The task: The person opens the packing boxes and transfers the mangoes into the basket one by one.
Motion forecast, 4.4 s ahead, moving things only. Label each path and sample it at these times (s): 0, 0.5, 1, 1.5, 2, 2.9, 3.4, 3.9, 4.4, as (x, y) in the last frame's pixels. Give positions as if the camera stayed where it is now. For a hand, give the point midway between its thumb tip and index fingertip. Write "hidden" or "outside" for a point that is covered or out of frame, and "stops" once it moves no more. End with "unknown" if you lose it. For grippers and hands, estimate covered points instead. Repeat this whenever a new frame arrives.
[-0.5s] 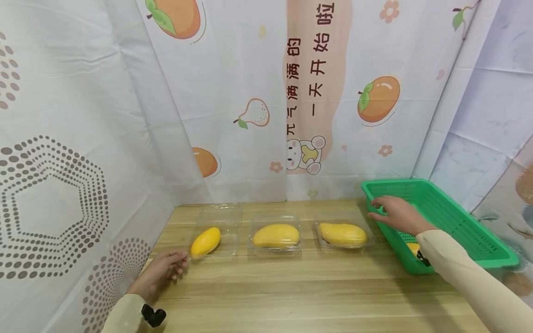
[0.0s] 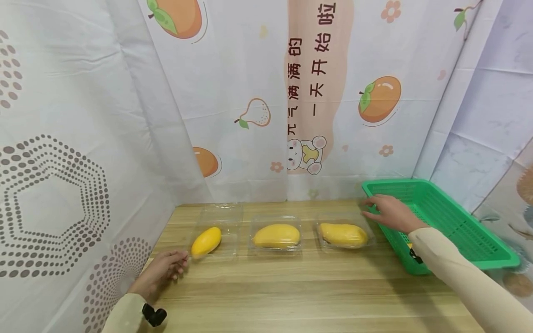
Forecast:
right hand: (363, 212) (354, 211) (345, 212) (334, 214) (324, 214) (306, 217) (295, 217) (286, 219) (278, 220)

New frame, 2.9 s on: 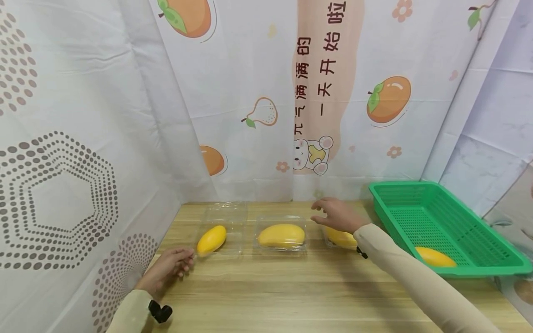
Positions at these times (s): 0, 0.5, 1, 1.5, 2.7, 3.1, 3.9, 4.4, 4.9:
right hand: (311, 217) (301, 217) (292, 218) (283, 220) (250, 228) (242, 230) (223, 236) (210, 241) (200, 246)

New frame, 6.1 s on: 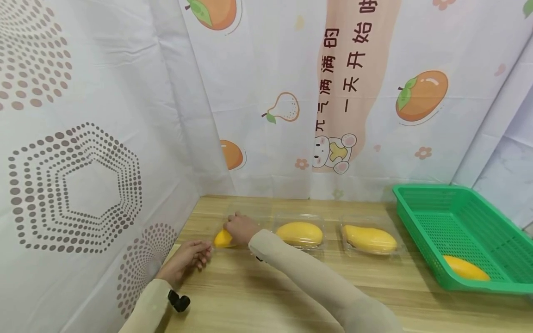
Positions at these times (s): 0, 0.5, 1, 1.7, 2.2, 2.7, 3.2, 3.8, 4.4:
yellow mango: (229, 235) (232, 236) (233, 237) (239, 228) (243, 224) (253, 222) (262, 219) (270, 215) (279, 213)
right hand: (225, 240) (231, 240) (231, 240) (238, 232) (243, 228) (251, 225) (261, 223) (268, 219) (278, 216)

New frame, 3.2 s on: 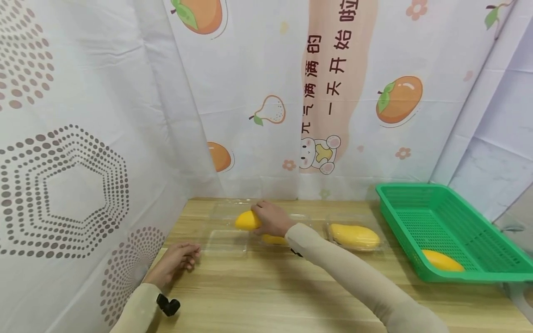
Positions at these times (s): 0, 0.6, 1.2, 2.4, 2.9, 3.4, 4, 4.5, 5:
yellow mango: (251, 220) (258, 216) (267, 214) (288, 211) (296, 210) (303, 209) (311, 209) (320, 208) (329, 209)
right hand: (250, 224) (257, 220) (267, 217) (287, 214) (296, 213) (304, 213) (312, 213) (321, 212) (330, 213)

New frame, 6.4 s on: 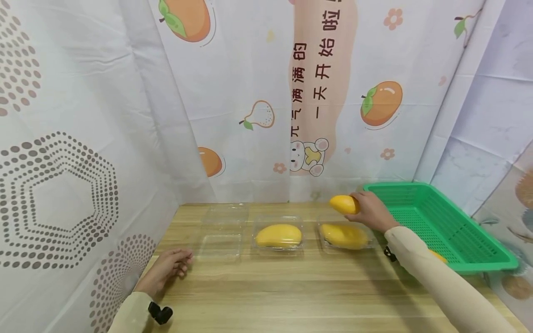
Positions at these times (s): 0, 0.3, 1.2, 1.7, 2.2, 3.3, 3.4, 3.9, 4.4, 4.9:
yellow mango: (345, 204) (351, 205) (369, 202) (379, 202) (390, 205) (415, 222) (416, 223) (422, 232) (428, 236) (435, 239)
right hand: (348, 209) (354, 209) (371, 205) (381, 205) (392, 210) (418, 229) (419, 231) (426, 239) (432, 241) (438, 245)

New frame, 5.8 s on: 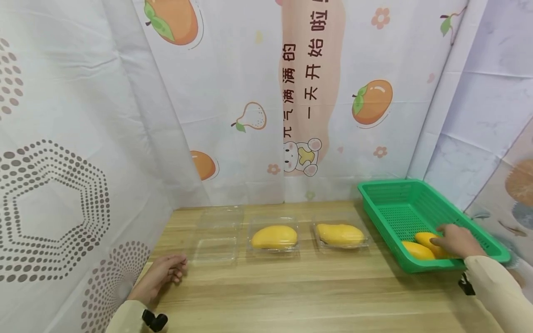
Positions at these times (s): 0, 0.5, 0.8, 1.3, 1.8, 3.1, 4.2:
left hand: (182, 263) (182, 262) (182, 262) (189, 265) (205, 266) (240, 263) (247, 256)

